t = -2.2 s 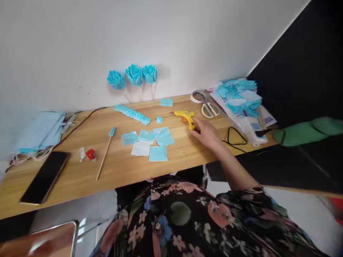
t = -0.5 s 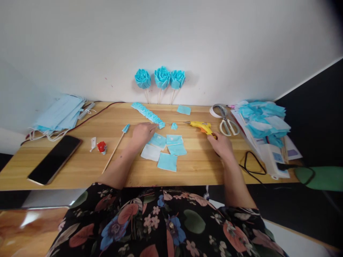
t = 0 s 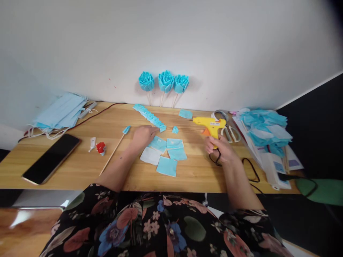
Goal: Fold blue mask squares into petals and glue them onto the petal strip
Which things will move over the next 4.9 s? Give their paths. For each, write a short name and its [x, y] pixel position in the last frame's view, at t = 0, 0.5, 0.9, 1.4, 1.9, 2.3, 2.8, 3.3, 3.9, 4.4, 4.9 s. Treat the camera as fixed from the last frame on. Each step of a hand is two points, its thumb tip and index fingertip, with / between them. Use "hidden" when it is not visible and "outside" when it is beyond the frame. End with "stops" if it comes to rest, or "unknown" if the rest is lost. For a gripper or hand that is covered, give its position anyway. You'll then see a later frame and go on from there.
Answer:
yellow hot glue gun: [211, 125] [187, 125] [183, 128] [179, 130] [178, 130] [178, 131] [182, 128] [183, 127] [179, 130] [212, 123] [212, 134]
right hand: [209, 136]/[206, 137] [186, 136]/[183, 134] [185, 134]/[181, 138] [180, 136]/[179, 141] [179, 137]/[180, 141] [179, 137]/[181, 142] [182, 136]/[185, 140] [182, 135]/[186, 139] [179, 138]/[180, 136] [211, 124]/[207, 134] [187, 128]/[183, 128]

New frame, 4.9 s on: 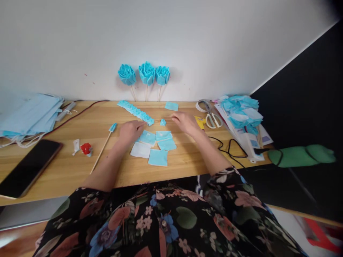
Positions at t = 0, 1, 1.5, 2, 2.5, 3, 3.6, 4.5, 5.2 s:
small folded blue petal: [163, 122] [155, 123] [153, 124] [153, 124] [153, 124] [152, 124] [153, 124] [153, 123] hidden
right hand: [174, 118]/[171, 119] [158, 121]/[158, 122] [157, 121]/[157, 123] [157, 122]/[157, 123] [160, 119]/[154, 115] [157, 125]/[148, 119] [159, 122]/[150, 116] [159, 124]/[148, 118] [161, 120]/[152, 112]

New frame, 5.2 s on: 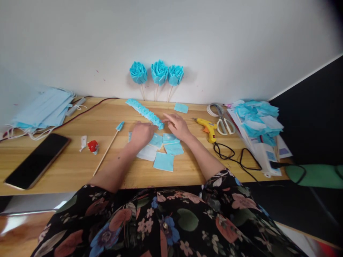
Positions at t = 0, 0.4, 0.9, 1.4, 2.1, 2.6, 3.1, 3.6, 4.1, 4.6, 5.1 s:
left hand: [151, 129]/[155, 131] [150, 129]/[155, 130] [146, 124]/[151, 120] [149, 123]/[150, 124] [148, 121]/[148, 128] [148, 122]/[148, 126] [146, 120]/[145, 125] [144, 119]/[144, 124] [145, 118]/[147, 122] [147, 117]/[152, 124] [147, 120]/[149, 121]
right hand: [169, 122]/[161, 113] [172, 120]/[166, 111] [172, 116]/[170, 113] [172, 115]/[173, 122] [170, 118]/[168, 121] [170, 119]/[165, 119] [167, 122]/[165, 123] [165, 124]/[164, 125] [166, 118]/[166, 120] [161, 120]/[163, 121] [158, 124]/[160, 124]

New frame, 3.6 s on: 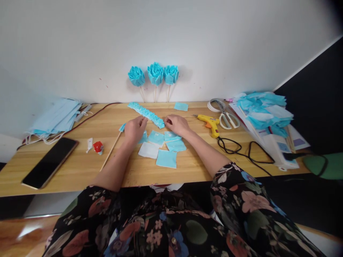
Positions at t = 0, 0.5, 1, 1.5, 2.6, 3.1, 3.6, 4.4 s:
left hand: [145, 119]/[146, 124] [146, 117]/[148, 122] [147, 117]/[153, 123] [148, 120]/[149, 121] [151, 120]/[148, 122] stops
right hand: [166, 123]/[165, 124] [166, 117]/[167, 119] [161, 118]/[163, 119] [158, 121]/[161, 122] [166, 114]/[163, 108] [245, 112]/[241, 112] unknown

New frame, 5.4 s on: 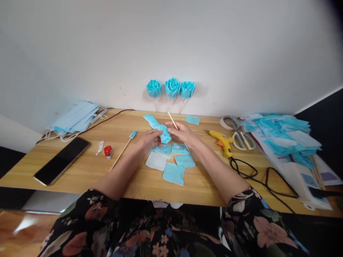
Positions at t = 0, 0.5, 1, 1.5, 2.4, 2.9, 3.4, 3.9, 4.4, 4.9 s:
plain wooden stick: [178, 131] [186, 134] [189, 136] [188, 135] [188, 133] [189, 135] [191, 132] [188, 134] [187, 132] [261, 130]
left hand: [164, 130]/[163, 134] [164, 129]/[161, 135] [164, 129]/[160, 136] [164, 130]/[158, 137] [166, 131]/[161, 137] [165, 135]/[160, 139] [160, 133]/[159, 136] [162, 130]/[158, 135] [161, 128]/[158, 133] [157, 126]/[156, 130]
right hand: [169, 128]/[166, 125] [178, 133]/[175, 134] [178, 134]/[177, 136] [177, 134]/[176, 136] [177, 133]/[176, 135] [178, 133]/[177, 135] [182, 131]/[180, 134] [181, 131]/[176, 129] [181, 131]/[177, 129] [255, 127]/[253, 122]

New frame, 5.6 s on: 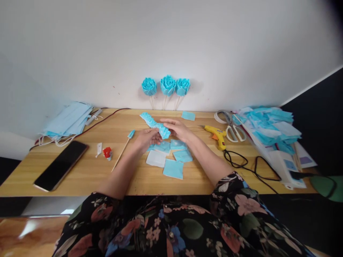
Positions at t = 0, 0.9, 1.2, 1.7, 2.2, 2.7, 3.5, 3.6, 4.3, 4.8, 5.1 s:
blue petal strip: [155, 125] [152, 125] [153, 119] [165, 129] [177, 114] [183, 116] [166, 91] [167, 98] [166, 96] [172, 96] [165, 91]
left hand: [161, 127]/[160, 134] [144, 113]/[146, 113] [146, 116]/[150, 111] [158, 125]/[168, 120] [184, 108]/[179, 117] [189, 103]/[178, 115] [159, 72]/[158, 84] [154, 71]/[156, 82] [161, 90]/[158, 79] [173, 98]/[171, 82] [165, 93]/[159, 75]
right hand: [162, 123]/[160, 120] [157, 132]/[153, 121] [165, 115]/[154, 119] [164, 107]/[159, 101] [189, 91]/[178, 85] [198, 83]/[183, 83] [172, 103]/[166, 105] [169, 106]/[167, 108] [176, 98]/[169, 110] [173, 100]/[172, 107] [178, 95]/[171, 107]

